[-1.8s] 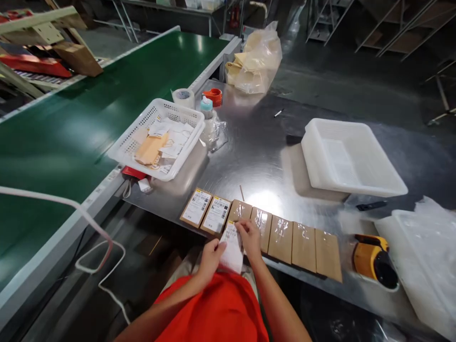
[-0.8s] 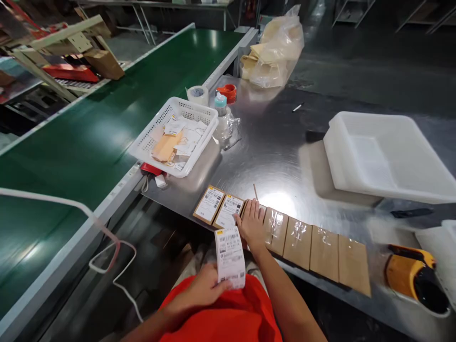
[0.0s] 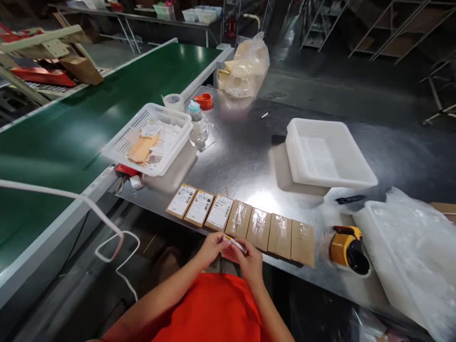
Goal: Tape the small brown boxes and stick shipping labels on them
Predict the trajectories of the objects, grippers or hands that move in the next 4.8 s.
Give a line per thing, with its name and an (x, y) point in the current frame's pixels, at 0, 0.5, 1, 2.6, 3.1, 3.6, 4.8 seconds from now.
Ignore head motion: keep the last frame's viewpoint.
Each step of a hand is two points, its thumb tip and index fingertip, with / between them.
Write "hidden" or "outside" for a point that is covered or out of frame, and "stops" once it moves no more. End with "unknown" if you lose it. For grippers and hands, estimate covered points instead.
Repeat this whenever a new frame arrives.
strip of shipping labels: (234, 244) (233, 250) (223, 265) (253, 261) (244, 276) (280, 269) (279, 272)
left hand: (232, 242)/(231, 245) (231, 246)/(227, 254) (222, 286)/(226, 284) (252, 270)/(248, 272) (240, 294)/(246, 287) unknown
right hand: (233, 245)/(232, 241) (245, 207)/(244, 209) (235, 209)/(244, 199) (263, 212)/(259, 214) (239, 227)/(249, 213) (283, 246)/(277, 241) (282, 216)/(281, 212)

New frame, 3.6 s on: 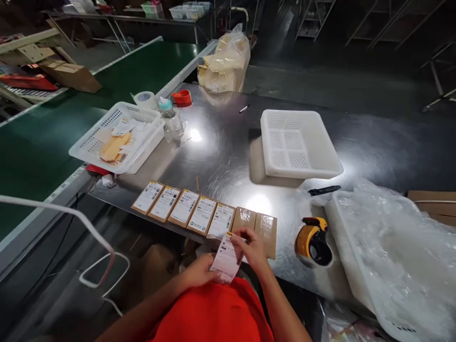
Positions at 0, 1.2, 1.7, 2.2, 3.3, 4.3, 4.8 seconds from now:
strip of shipping labels: (227, 258) (238, 263) (227, 264) (260, 271) (271, 315) (263, 260) (328, 322)
right hand: (233, 236)/(231, 231) (248, 208)/(249, 205) (229, 222)/(238, 208) (265, 255)/(263, 250) (269, 216)/(271, 211) (263, 283)/(254, 267) unknown

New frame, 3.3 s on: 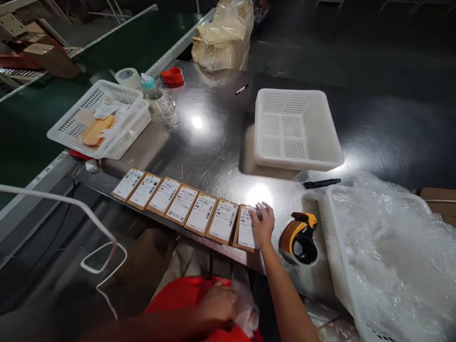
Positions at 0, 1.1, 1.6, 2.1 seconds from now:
strip of shipping labels: (244, 306) (234, 254) (300, 321) outside
left hand: (241, 330)/(243, 316) (225, 244)/(223, 241) (249, 264)/(247, 255) (223, 243)/(224, 238)
right hand: (254, 208)/(258, 203) (233, 277)/(229, 259) unknown

